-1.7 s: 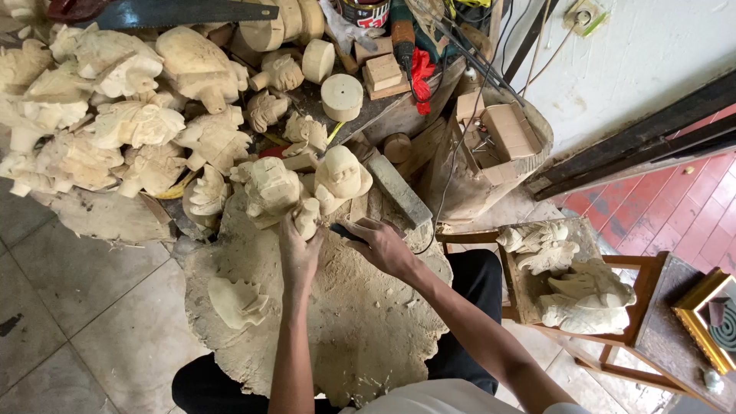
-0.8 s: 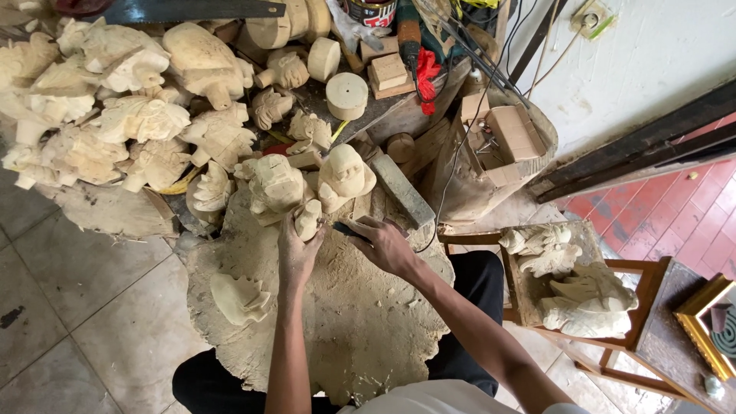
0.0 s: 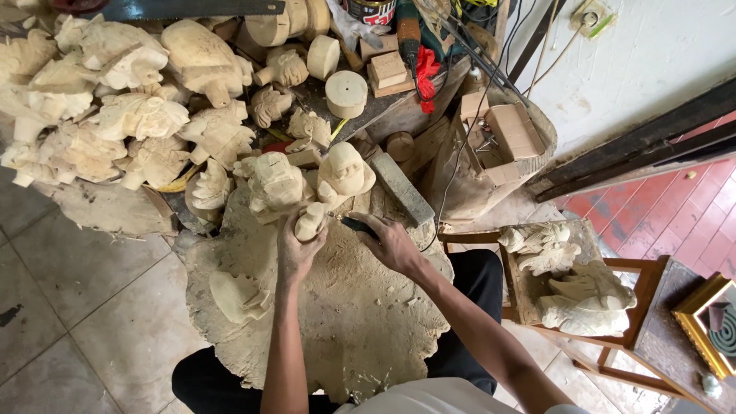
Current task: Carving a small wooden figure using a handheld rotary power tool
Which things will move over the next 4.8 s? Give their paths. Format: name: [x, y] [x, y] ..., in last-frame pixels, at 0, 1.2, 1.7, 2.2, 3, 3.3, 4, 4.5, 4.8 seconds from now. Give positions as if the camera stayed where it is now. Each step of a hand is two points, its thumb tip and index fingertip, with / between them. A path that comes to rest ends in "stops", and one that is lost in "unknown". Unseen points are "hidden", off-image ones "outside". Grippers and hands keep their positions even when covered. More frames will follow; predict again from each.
small pale wooden figure: [309, 221] [309, 220] [330, 241] [333, 234] [335, 245] [338, 251] [332, 239] [327, 229] [329, 228]
black corded rotary tool: [360, 227] [353, 234] [366, 232] [363, 239] [358, 241] [362, 244] [358, 237] stops
left hand: [328, 233]/[305, 210] [329, 229]/[302, 208] [338, 234]/[318, 217] [349, 252]/[320, 217] [355, 252]/[322, 224] [360, 262]/[328, 237] [352, 249]/[323, 225] [348, 238]/[319, 216] [348, 235]/[318, 216]
right hand: [360, 239]/[350, 219] [351, 243]/[341, 233] [362, 241]/[355, 224] [362, 248]/[354, 234] [352, 245]/[350, 238] [353, 252]/[353, 246] [350, 243]/[345, 233] [352, 244]/[347, 233] [355, 245]/[351, 238]

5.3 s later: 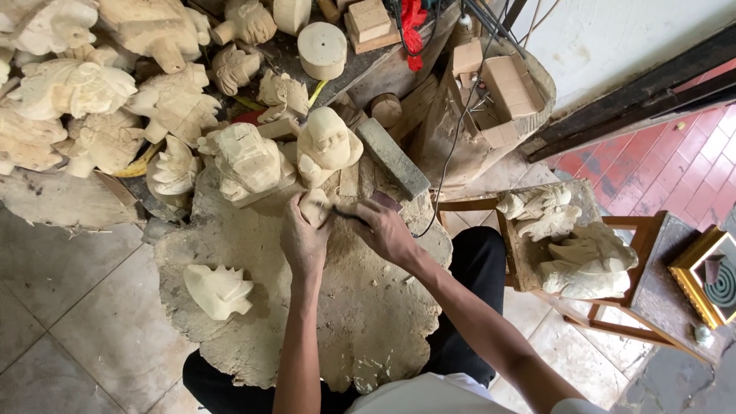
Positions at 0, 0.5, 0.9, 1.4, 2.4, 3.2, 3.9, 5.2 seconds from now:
black corded rotary tool: [351, 215] [354, 216] [351, 217] [358, 215] [360, 217] [365, 205] [360, 205] [354, 207]
left hand: [337, 213]/[303, 193] [332, 214]/[304, 193] [327, 218]/[302, 190] [332, 225]/[315, 194] [335, 228]/[317, 196] [335, 228]/[314, 196] [326, 231]/[301, 192] [335, 231]/[308, 197]
right hand: [350, 225]/[343, 220] [354, 224]/[346, 217] [346, 225]/[337, 214] [356, 222]/[348, 212] [356, 222]/[348, 214] [359, 212]/[351, 204] [363, 216]/[348, 198] [350, 217]/[342, 211]

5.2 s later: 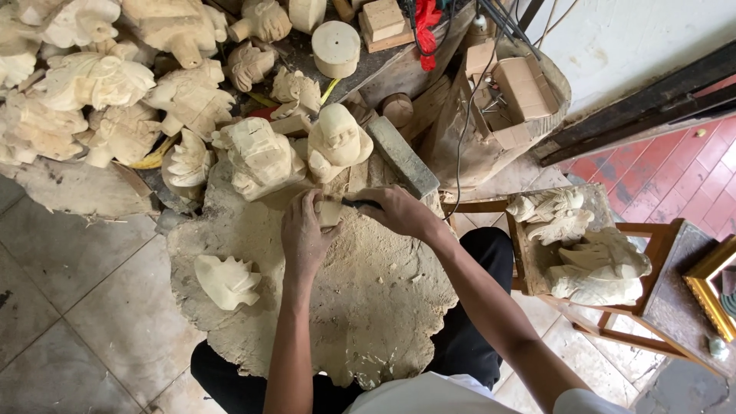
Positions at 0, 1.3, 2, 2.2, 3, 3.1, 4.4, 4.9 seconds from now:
black corded rotary tool: [362, 204] [363, 216] [369, 212] [368, 213] [367, 219] [368, 218] [373, 210] [371, 208]
left hand: [342, 227]/[317, 193] [345, 226]/[316, 191] [339, 226]/[316, 192] [337, 226]/[316, 192] [338, 223]/[316, 190] [338, 224]/[315, 190] [336, 227]/[314, 192] [327, 228]/[295, 211]
right hand: [358, 213]/[351, 206] [357, 225]/[352, 217] [365, 221]/[357, 209] [364, 223]/[359, 213] [363, 224]/[353, 213] [363, 224]/[356, 214] [368, 221]/[368, 203] [374, 219]/[369, 200]

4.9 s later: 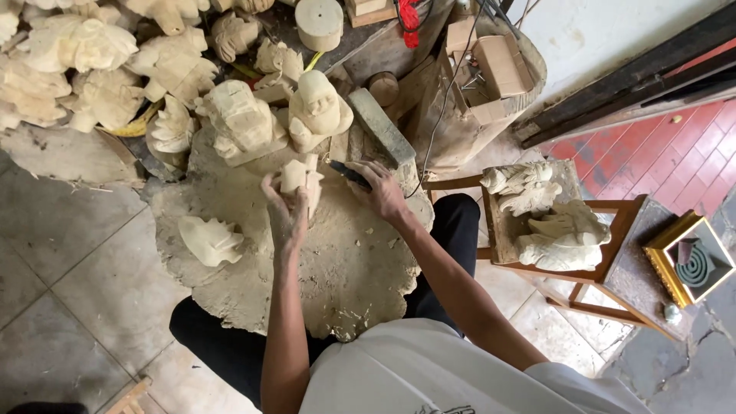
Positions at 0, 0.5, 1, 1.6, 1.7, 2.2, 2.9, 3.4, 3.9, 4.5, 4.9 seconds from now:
small pale wooden figure: [300, 181] [308, 183] [314, 180] [324, 175] [322, 176] [322, 176] [313, 171] stops
black corded rotary tool: [350, 174] [352, 168] [350, 184] [347, 187] [347, 191] [343, 189] [338, 175] [334, 172] [332, 174] [341, 176] [339, 177]
left hand: [306, 190]/[276, 174] [309, 183]/[292, 170] [330, 202]/[301, 160] [340, 196]/[306, 159] [341, 198]/[304, 160] [335, 204]/[305, 162] [334, 186]/[297, 150] stops
right hand: [352, 184]/[348, 166] [353, 176]/[349, 158] [354, 193]/[348, 181] [353, 199]/[346, 193] [352, 199]/[341, 194] [345, 199]/[334, 195] [336, 185]/[330, 178] [331, 180]/[326, 178] [340, 188]/[330, 166] [354, 194]/[335, 166] [345, 189]/[340, 179]

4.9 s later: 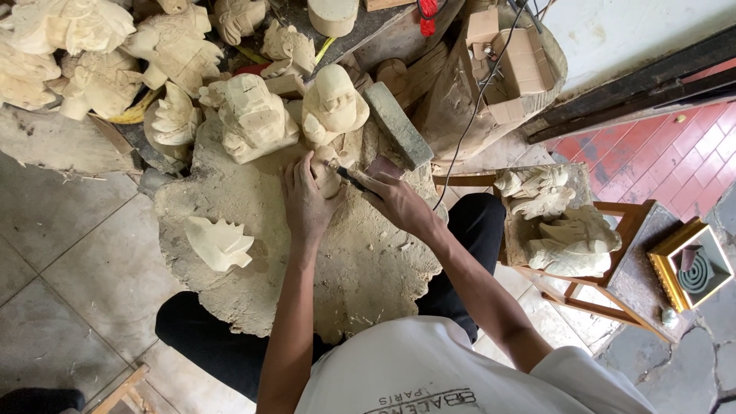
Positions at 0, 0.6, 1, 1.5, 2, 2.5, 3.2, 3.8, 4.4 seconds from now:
black corded rotary tool: [357, 182] [354, 186] [348, 181] [355, 178] [365, 171] [354, 175] [371, 172] [366, 174] [361, 180]
left hand: [346, 191]/[312, 152] [347, 193]/[312, 151] [350, 190]/[311, 151] [348, 190]/[312, 153] [346, 190]/[312, 154] [349, 189]/[312, 154] [340, 190]/[310, 153] [328, 178]/[307, 156] [338, 186]/[297, 150]
right hand: [363, 195]/[357, 184] [359, 200]/[351, 190] [355, 200]/[350, 192] [360, 194]/[348, 174] [366, 184]/[357, 162] [360, 191]/[350, 173] [380, 185]/[372, 160] [375, 189]/[368, 169] [367, 192]/[356, 181]

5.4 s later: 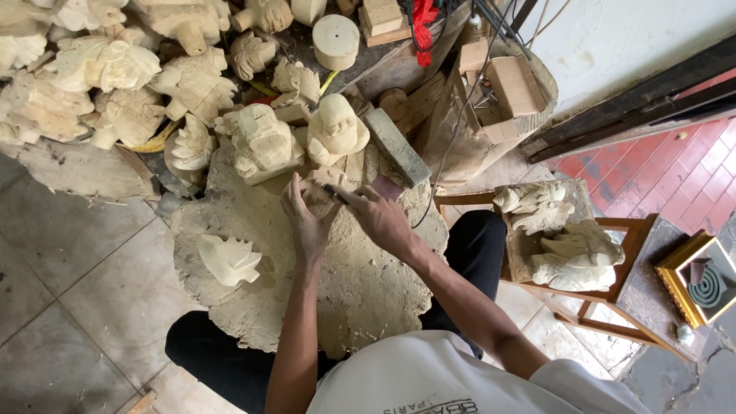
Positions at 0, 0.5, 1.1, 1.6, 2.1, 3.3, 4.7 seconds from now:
black corded rotary tool: [344, 198] [344, 189] [339, 190] [332, 194] [337, 192] [351, 186] [375, 205]
left hand: [345, 205]/[297, 176] [344, 204]/[297, 173] [342, 201]/[286, 174] [345, 202]/[278, 177] [342, 200]/[274, 179] [340, 206]/[302, 174] [332, 197]/[295, 175]
right hand: [349, 207]/[337, 196] [351, 199]/[336, 183] [346, 205]/[339, 196] [342, 204]/[332, 196] [347, 205]/[334, 194] [355, 199]/[350, 186] [377, 215]/[371, 203]

